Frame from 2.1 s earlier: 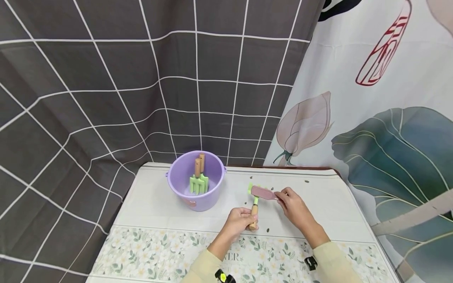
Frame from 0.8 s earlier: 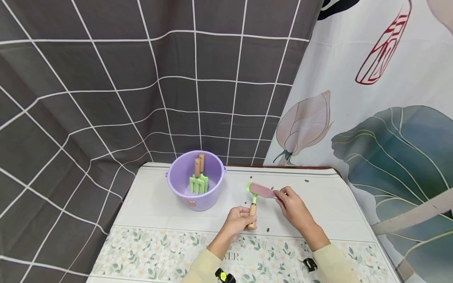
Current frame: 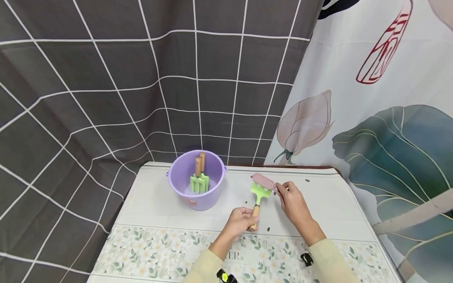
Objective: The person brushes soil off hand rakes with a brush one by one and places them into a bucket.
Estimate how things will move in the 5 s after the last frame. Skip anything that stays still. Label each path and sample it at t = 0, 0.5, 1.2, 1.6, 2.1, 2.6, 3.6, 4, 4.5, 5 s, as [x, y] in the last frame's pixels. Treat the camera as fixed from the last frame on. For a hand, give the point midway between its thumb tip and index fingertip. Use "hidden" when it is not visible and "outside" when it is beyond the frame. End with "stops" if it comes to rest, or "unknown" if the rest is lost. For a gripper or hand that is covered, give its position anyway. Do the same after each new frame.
green hand rake with wooden handle: [257, 205] [255, 204] [250, 203] [247, 201] [247, 201] [248, 202] [251, 203] stops
pink cleaning brush: [271, 186] [281, 187] [285, 191] [287, 191] [290, 189] [275, 191] [270, 188] [279, 188] [276, 187] [272, 185]
left hand: [261, 217] [259, 216] [255, 214] [249, 206] [249, 209] [250, 210] [253, 211] stops
right hand: [281, 189] [291, 190] [296, 195] [298, 195] [299, 194] [285, 195] [279, 192] [288, 191] [286, 190] [282, 188]

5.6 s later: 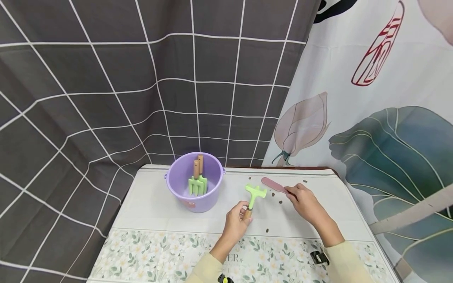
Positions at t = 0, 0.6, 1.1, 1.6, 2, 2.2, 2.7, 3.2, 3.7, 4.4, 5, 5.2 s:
green hand rake with wooden handle: [251, 204] [240, 192] [220, 180] [202, 177] [189, 179] [184, 178] [183, 179] [187, 183] [188, 184] [190, 186] stops
pink cleaning brush: [280, 189] [287, 194] [290, 198] [295, 198] [301, 200] [301, 201] [300, 202] [300, 203] [299, 203] [297, 204] [298, 206] [300, 207]
left hand: [255, 214] [241, 200] [220, 188] [201, 185] [184, 187] [180, 186] [178, 181] [184, 174] [189, 171] [193, 182] stops
right hand: [290, 193] [297, 199] [301, 203] [305, 204] [311, 207] [312, 208] [312, 209] [312, 210] [310, 210] [307, 211] [309, 213] [311, 214]

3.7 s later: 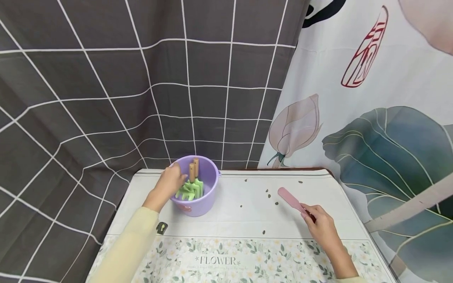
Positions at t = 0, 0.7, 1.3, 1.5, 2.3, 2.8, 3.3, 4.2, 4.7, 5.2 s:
pink cleaning brush: [294, 204] [292, 204] [293, 207] [295, 208] [293, 210] [292, 210] [294, 208] [293, 213] [290, 218] [287, 219]
left hand: [185, 174] [188, 185] [191, 188] [191, 187] [195, 185] [194, 183] [191, 172] [203, 194] [218, 217] [228, 230]
right hand: [306, 210] [303, 211] [305, 213] [306, 214] [304, 216] [303, 216] [304, 214] [303, 219] [300, 224] [295, 228]

